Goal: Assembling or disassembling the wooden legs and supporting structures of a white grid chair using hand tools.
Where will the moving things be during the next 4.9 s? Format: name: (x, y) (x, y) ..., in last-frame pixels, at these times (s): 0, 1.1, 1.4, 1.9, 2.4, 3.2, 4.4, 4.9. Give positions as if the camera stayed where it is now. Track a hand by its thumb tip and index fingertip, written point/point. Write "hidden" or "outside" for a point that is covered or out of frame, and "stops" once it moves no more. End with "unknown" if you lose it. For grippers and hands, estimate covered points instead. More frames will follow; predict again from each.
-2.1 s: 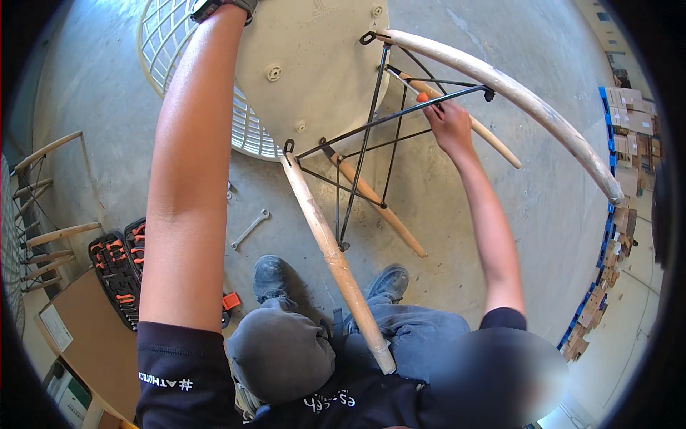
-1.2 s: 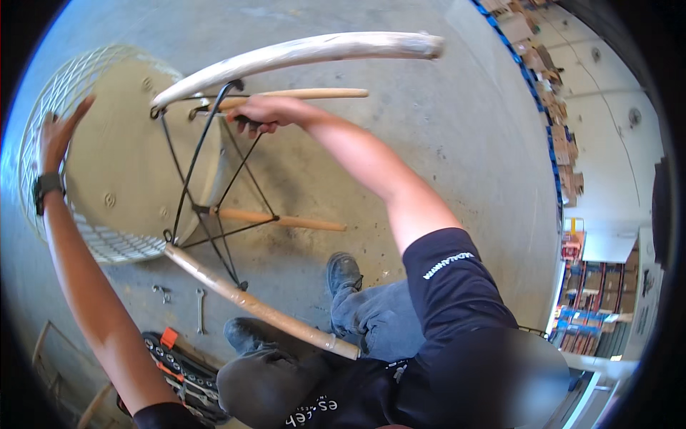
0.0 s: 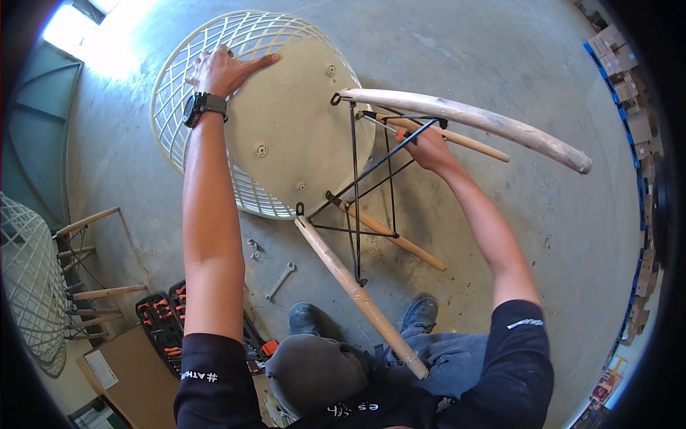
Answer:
orange and black screwdriver: (399, 133) (400, 132) (400, 134) (399, 137) (405, 128) (392, 127) (415, 143) (418, 137)
wooden chair legs with black metal bracing: (377, 180) (377, 180) (377, 180) (377, 180) (377, 180) (377, 180) (362, 175) (371, 175)
left hand: (276, 62)/(223, 54) (277, 57)/(219, 50) (278, 56)/(220, 50) (278, 54)/(220, 48) (280, 54)/(223, 48) (395, 197)/(394, 194) (392, 138)/(392, 132) (397, 139)/(404, 126)
right hand: (402, 138)/(406, 141) (403, 134)/(415, 133) (408, 130)/(407, 145) (408, 130)/(405, 148) (408, 137)/(417, 131) (391, 133)/(398, 132) (409, 148)/(417, 140) (414, 140)/(420, 132)

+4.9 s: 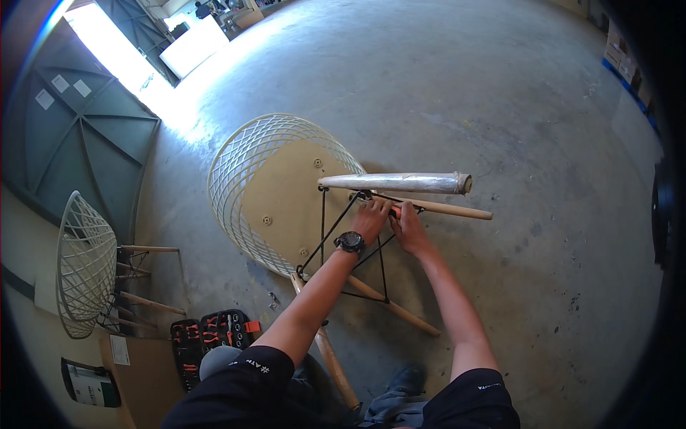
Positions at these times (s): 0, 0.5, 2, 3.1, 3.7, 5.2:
orange and black screwdriver: (394, 211) (392, 211) (376, 211) (416, 236) (343, 236) (528, 270)
wooden chair legs with black metal bracing: (359, 247) (359, 246) (377, 244) (377, 244) (377, 244) (423, 249)
left hand: (384, 215)/(388, 203) (385, 216)/(387, 201) (357, 237)/(345, 214) (334, 229)/(332, 221) (271, 231)/(282, 239) (357, 288)/(377, 293)
right hand: (389, 214)/(397, 206) (389, 218)/(395, 210) (384, 219)/(385, 208) (433, 247)/(429, 245) (368, 242)/(368, 225) (521, 321)/(544, 301)

